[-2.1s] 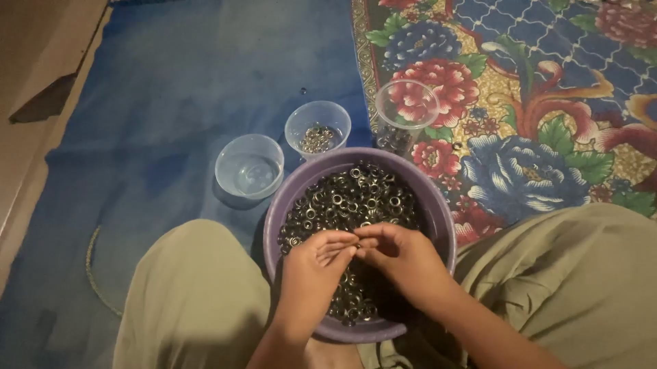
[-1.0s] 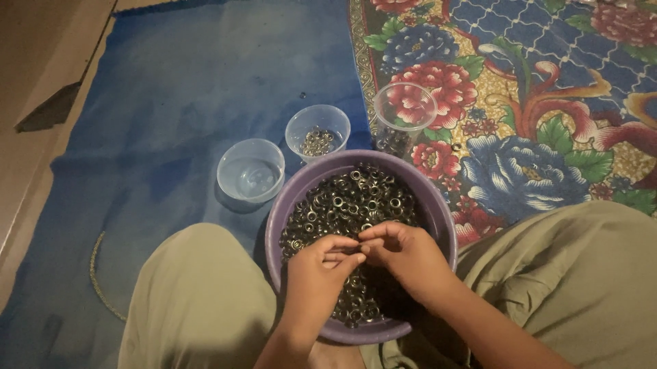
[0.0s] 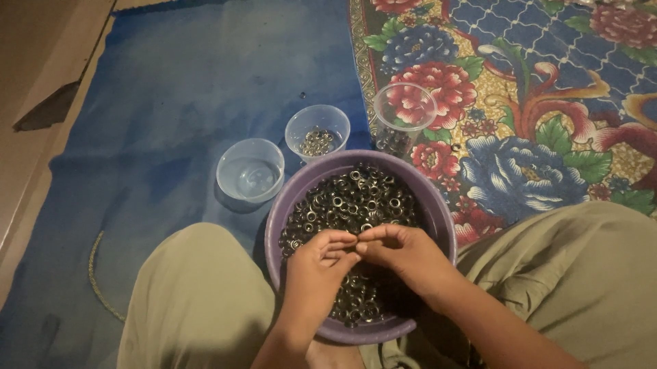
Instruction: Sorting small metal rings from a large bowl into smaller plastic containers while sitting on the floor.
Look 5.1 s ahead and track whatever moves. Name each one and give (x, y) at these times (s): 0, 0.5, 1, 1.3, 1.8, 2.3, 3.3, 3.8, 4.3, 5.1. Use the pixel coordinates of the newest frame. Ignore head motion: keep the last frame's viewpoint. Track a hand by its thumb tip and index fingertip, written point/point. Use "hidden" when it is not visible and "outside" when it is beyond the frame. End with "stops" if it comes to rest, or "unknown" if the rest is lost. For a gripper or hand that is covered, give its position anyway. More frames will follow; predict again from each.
small dark metal ring: (356, 242) (362, 230) (396, 114) hidden hidden hidden hidden hidden hidden hidden
left hand: (355, 261)/(354, 241) (355, 267)/(356, 250) (353, 260)/(354, 254) (349, 256)/(347, 248) (353, 259)/(348, 242) (352, 263)/(344, 258) (353, 255)/(352, 248) (353, 255)/(354, 248) (354, 267)/(355, 253) (351, 252)/(349, 246)
right hand: (364, 251)/(359, 245) (369, 241)/(366, 233) (391, 146)/(406, 113) (371, 260)/(363, 232) (370, 256)/(362, 244) (380, 248)/(370, 234) (389, 173)/(397, 154) (369, 249)/(366, 245) (416, 130)/(411, 126) (362, 260)/(360, 251)

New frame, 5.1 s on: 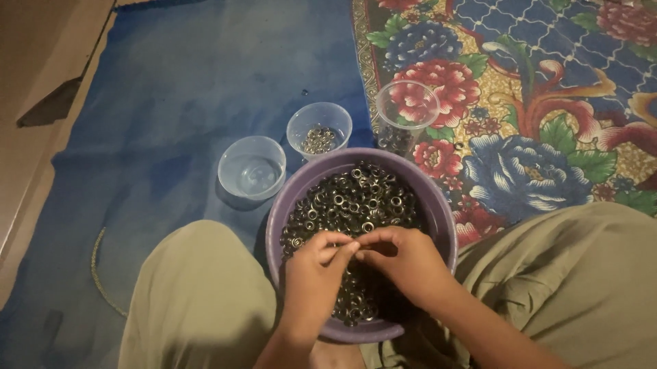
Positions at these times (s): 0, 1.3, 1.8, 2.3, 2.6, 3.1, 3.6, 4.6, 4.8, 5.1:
small silver metal ring: hidden hidden hidden hidden hidden hidden (355, 246) (352, 239) (348, 247) (335, 170)
left hand: (352, 251)/(351, 244) (349, 257)/(349, 246) (350, 251)/(350, 242) (358, 269)/(359, 250) (360, 262)/(361, 260) (351, 258)/(352, 248) (351, 261)/(353, 246) (345, 250)/(349, 241) (344, 242)/(348, 237) (331, 178)/(331, 176)
right hand: (364, 258)/(362, 250) (362, 209)/(362, 194) (362, 256)/(355, 245) (380, 246)/(377, 234) (394, 226)/(392, 223) (389, 164)/(396, 142) (367, 256)/(361, 246) (368, 252)/(363, 242) (375, 249)/(371, 234) (372, 255)/(368, 243)

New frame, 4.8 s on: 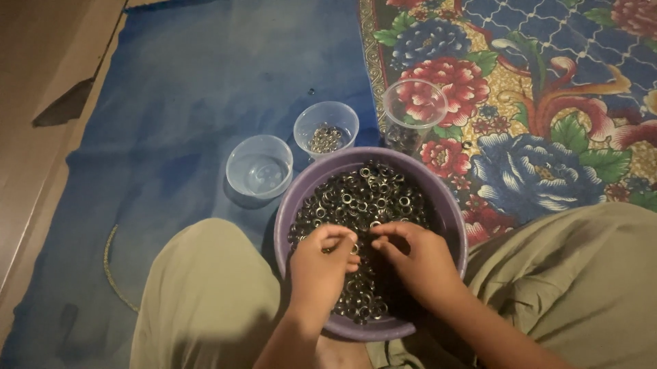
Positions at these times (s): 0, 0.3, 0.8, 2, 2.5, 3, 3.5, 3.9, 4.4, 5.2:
small silver metal ring: (354, 247) (341, 170) hidden hidden hidden hidden hidden hidden hidden hidden
small silver metal ring: hidden hidden hidden (366, 255) (361, 254) (356, 222) hidden hidden hidden hidden
left hand: (350, 242)/(354, 237) (336, 178)/(337, 176) (358, 265)/(358, 248) (362, 265)/(365, 256) (357, 264)/(359, 256) (354, 229)/(351, 228) (355, 214)/(345, 198) (366, 259)/(371, 245) (369, 264)/(371, 249) (367, 258)/(367, 244)
right hand: (381, 249)/(377, 234) (379, 254)/(374, 242) (383, 249)/(378, 232) (420, 146)/(416, 151) (378, 265)/(369, 243) (378, 263)/(368, 249) (384, 256)/(373, 246) (379, 257)/(370, 234) (382, 258)/(370, 238) (379, 250)/(369, 242)

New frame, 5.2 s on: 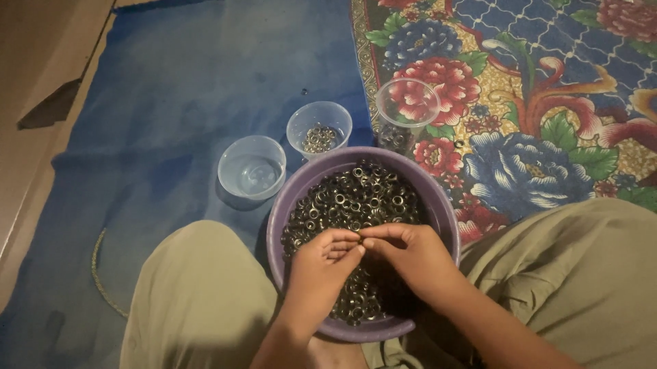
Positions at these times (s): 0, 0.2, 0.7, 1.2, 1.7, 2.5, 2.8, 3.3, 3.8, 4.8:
small dark metal ring: (361, 240) (362, 240) (364, 237) (425, 100) hidden hidden hidden hidden hidden hidden
left hand: (361, 255)/(360, 241) (356, 249)/(360, 241) (358, 250)/(361, 240) (360, 261)/(363, 250) (360, 262)/(360, 250) (353, 260)/(356, 249) (349, 269)/(356, 252) (351, 262)/(358, 240) (359, 257)/(355, 235) (348, 267)/(353, 267)
right hand: (372, 247)/(363, 239) (371, 248)/(362, 241) (374, 247)/(369, 238) (431, 115)/(433, 101) (408, 180)/(409, 172) (377, 258)/(366, 247) (379, 260)/(368, 255) (380, 260)/(369, 253) (368, 258)/(368, 252) (372, 269)/(370, 267)

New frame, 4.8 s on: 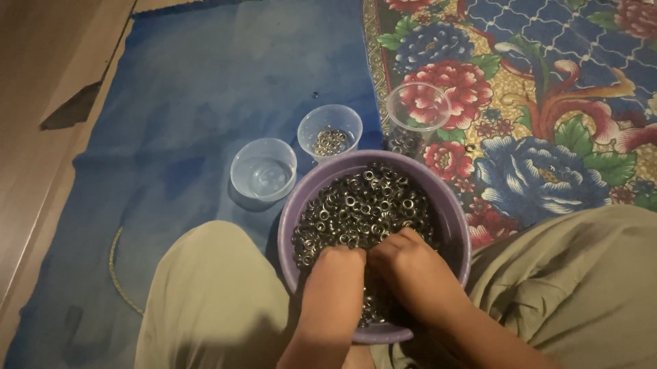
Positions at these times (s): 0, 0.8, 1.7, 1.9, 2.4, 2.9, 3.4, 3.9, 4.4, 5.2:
left hand: (354, 269)/(359, 269) (353, 256)/(356, 249) (376, 248)/(377, 235) (374, 259)/(374, 242) (360, 252)/(358, 238) (372, 258)/(371, 250) (365, 254)/(369, 250) (333, 165)/(322, 159) (361, 261)/(360, 245) (367, 263)/(362, 251)
right hand: (378, 271)/(376, 269) (373, 267)/(380, 262) (386, 255)/(382, 247) (385, 255)/(382, 250) (385, 254)/(377, 242) (386, 248)/(380, 247) (387, 243)/(386, 243) (388, 245)/(385, 239) (391, 241)/(386, 232) (414, 192)/(409, 202)

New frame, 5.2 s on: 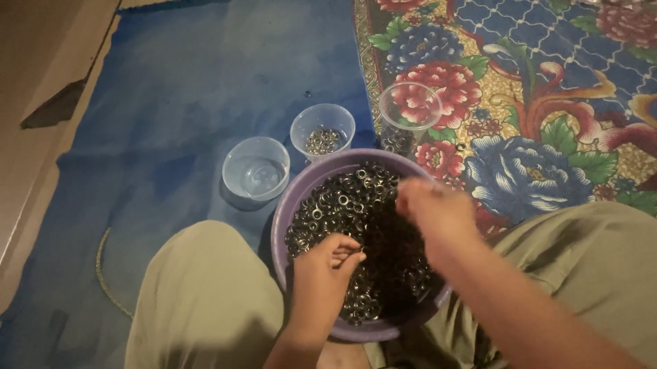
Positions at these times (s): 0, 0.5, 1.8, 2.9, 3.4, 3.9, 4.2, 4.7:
small silver metal ring: (361, 250) (358, 247) (360, 247) (363, 249) (359, 242) (335, 186) hidden hidden
left hand: (362, 260)/(357, 249) (356, 258)/(355, 247) (355, 256)/(359, 245) (357, 255)/(359, 248) (355, 253)/(357, 247) (330, 189)/(335, 190) (325, 174)/(318, 158) (364, 269)/(372, 244)
right hand: (407, 190)/(402, 200) (368, 239)/(363, 222) (390, 225)/(382, 218) (412, 163)/(420, 142) (378, 253)/(372, 240) (375, 266)/(368, 260) (381, 268)/(369, 262) (380, 267)/(375, 251)

